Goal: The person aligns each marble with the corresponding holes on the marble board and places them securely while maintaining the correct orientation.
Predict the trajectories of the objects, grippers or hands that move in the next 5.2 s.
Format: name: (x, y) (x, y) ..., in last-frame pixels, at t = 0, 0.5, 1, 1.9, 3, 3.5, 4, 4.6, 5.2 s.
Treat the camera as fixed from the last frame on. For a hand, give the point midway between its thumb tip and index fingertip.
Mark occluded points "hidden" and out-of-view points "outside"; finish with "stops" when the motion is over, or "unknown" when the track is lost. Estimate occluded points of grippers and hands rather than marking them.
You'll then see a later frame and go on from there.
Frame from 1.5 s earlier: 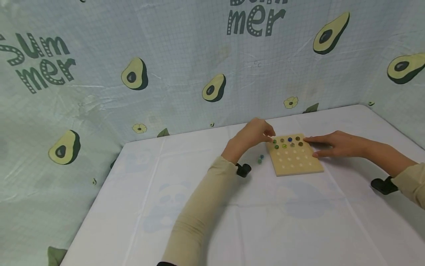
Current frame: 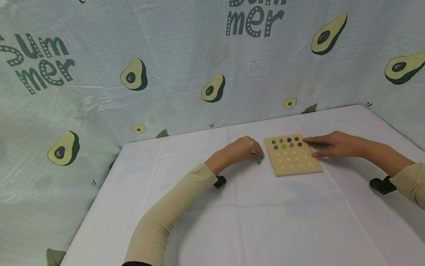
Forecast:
blue-green glass marble: (261, 157) (258, 153) (258, 146) (263, 147) (272, 148) (273, 148) (276, 149) (276, 151) (278, 153)
left hand: (259, 158) (256, 154) (256, 148) (261, 147) (270, 149) (270, 149) (274, 150) stops

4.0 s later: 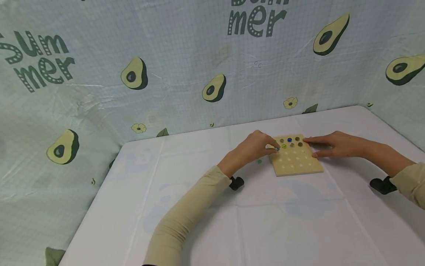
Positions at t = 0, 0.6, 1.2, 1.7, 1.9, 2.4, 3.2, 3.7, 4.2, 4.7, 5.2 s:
green glass marble: (259, 161) (259, 161) (259, 161) (259, 161) (259, 161) (259, 161) (259, 161) (260, 160) (261, 156) (264, 152) (269, 150)
left hand: (275, 151) (273, 152) (275, 153) (276, 152) (276, 152) (271, 151) (257, 161) (258, 162) (258, 157) (261, 153) (266, 152)

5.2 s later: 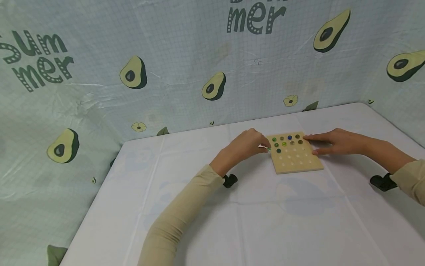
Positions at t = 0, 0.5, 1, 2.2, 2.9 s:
green glass marble: (269, 149) (274, 147) (277, 147) (283, 146) (286, 146)
left hand: (266, 151) (271, 150) (274, 149) (280, 148) (283, 148)

